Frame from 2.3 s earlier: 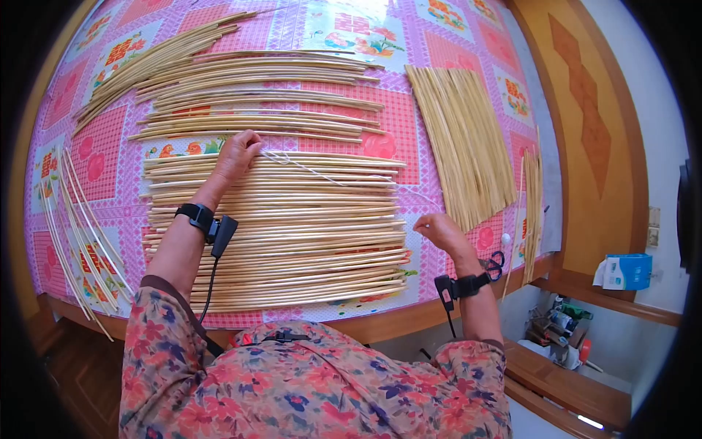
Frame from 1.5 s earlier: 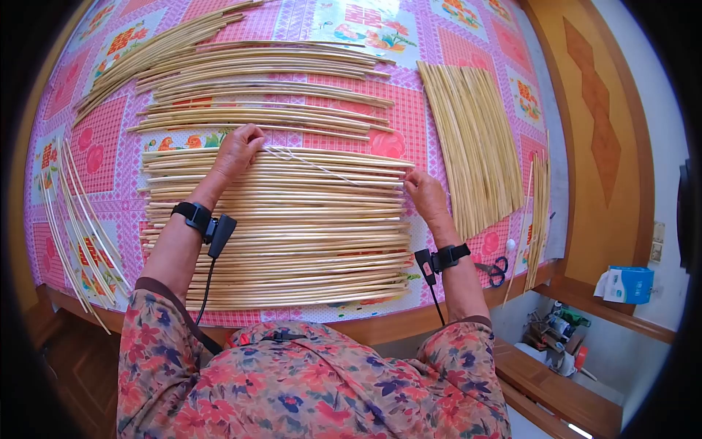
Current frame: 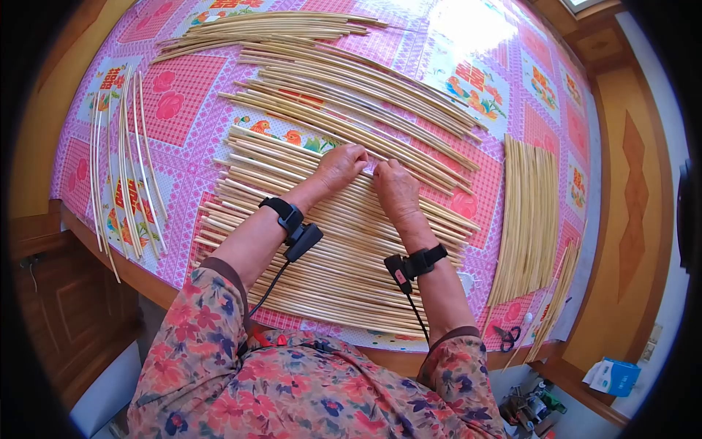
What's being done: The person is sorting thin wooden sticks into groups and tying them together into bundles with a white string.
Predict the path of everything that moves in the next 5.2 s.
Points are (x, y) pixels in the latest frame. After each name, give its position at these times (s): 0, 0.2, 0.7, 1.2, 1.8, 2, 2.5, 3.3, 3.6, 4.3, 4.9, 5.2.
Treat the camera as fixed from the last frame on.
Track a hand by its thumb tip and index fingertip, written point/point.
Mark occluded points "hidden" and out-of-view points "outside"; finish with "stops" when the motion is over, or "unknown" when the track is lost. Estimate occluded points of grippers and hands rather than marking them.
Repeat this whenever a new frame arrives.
white string: (370, 176) (369, 178) (399, 212) (407, 220) (408, 220) (403, 219) (399, 219) (370, 177) stops
right hand: (377, 172)/(380, 170) (379, 172)/(382, 173) (397, 174)/(394, 176) (410, 206)/(411, 203) (412, 205)/(411, 204) (422, 195)/(414, 196) (408, 191)/(402, 194) (375, 174)/(379, 172) (378, 174)/(382, 171) (375, 176)/(381, 177) stops

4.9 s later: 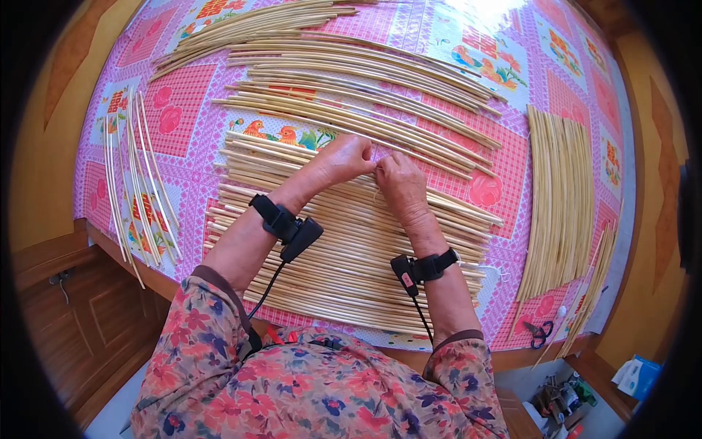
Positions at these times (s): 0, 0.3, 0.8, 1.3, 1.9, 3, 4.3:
white string: (375, 168) (373, 169) (376, 173) (375, 174) (375, 175) (378, 177) (382, 181)

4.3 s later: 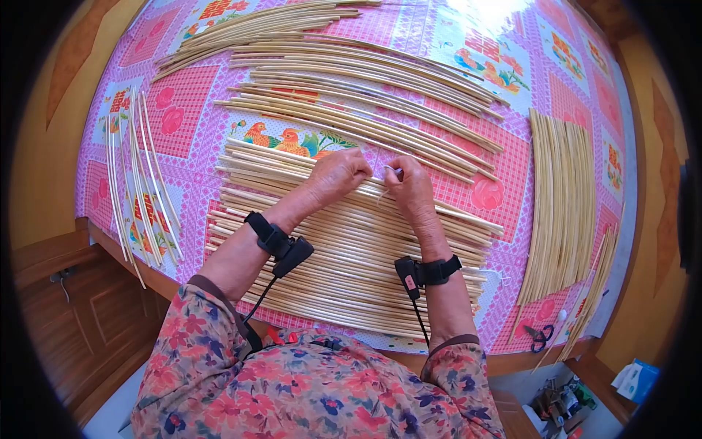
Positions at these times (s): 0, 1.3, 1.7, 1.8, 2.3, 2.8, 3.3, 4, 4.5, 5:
white string: (384, 184) (391, 186) (396, 188) (395, 187) (394, 155) (392, 187) (390, 183) (408, 184) (436, 181) (436, 181)
left hand: (365, 173)/(367, 170) (362, 172)/(367, 171) (372, 166)/(375, 157) (373, 166)/(376, 158) (374, 164)/(370, 160) (376, 164)/(372, 159) (372, 163)/(368, 160) (346, 185)/(355, 172) (357, 208)/(357, 166) (357, 203)/(358, 165)
right hand: (385, 168)/(390, 165) (393, 161)/(397, 160) (393, 148)/(393, 150) (392, 146)/(391, 149) (415, 125)/(409, 123) (382, 160)/(385, 157) (401, 133)/(393, 139) (465, 151)/(470, 130) (353, 207)/(373, 171) (388, 222)/(414, 191)

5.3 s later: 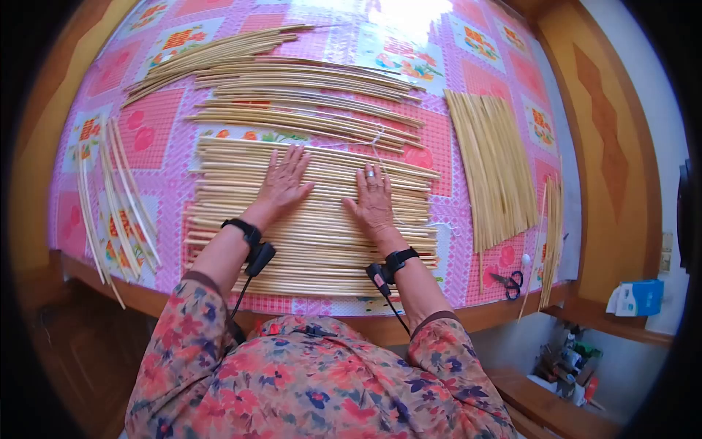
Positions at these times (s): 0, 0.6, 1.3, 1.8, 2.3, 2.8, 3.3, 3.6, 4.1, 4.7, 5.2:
left hand: (311, 181)/(306, 151) (268, 228)/(259, 197) (287, 191)/(278, 160) (290, 173)/(283, 146) (293, 280)/(292, 248) (293, 280)/(293, 248) (293, 300)/(302, 289) (301, 303)/(306, 289) (307, 296)/(303, 295) (292, 303)/(296, 288) (293, 305)/(295, 291)
right hand: (345, 196)/(360, 168) (347, 205)/(364, 177) (327, 179)/(344, 150) (329, 177)/(343, 149) (324, 273)/(325, 242) (323, 271)/(325, 241) (312, 276)/(306, 253) (312, 274)/(304, 252) (310, 274)/(304, 251) (332, 300)/(324, 297) (326, 297)/(327, 295)

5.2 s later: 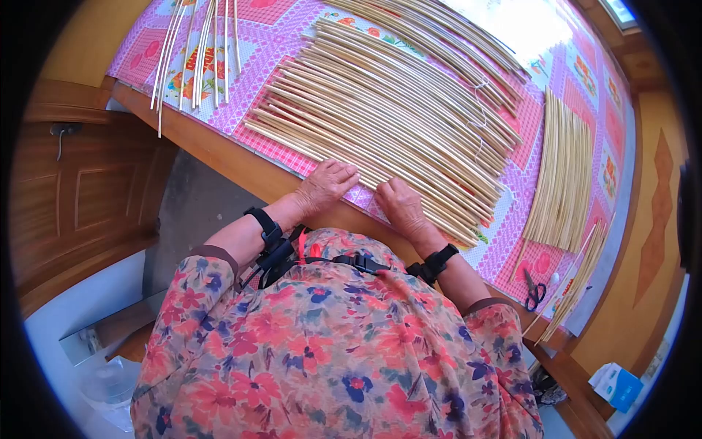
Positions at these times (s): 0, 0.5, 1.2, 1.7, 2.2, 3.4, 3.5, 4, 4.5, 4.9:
left hand: (346, 187)/(356, 173) (348, 180)/(354, 171) (360, 178)/(365, 182) (357, 176)/(365, 168) (383, 163)/(400, 142) unknown
right hand: (382, 194)/(385, 192) (385, 188)/(387, 184) (386, 182)/(387, 178) (377, 192)/(381, 188) (380, 197)/(376, 190) (390, 167)/(414, 141) stops

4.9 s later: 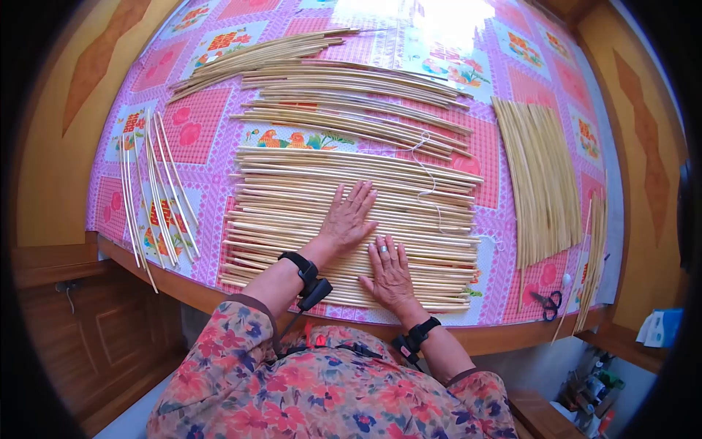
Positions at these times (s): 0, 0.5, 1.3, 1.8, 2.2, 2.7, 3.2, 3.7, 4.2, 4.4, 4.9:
mat of thin wooden sticks: (353, 227) (351, 227) (353, 224) (360, 223) (349, 223) (341, 221) (361, 223) (365, 219) (368, 222) (354, 224) (331, 227)
left hand: (374, 221)/(373, 189) (376, 219)/(373, 187) (368, 186)/(361, 154) stops

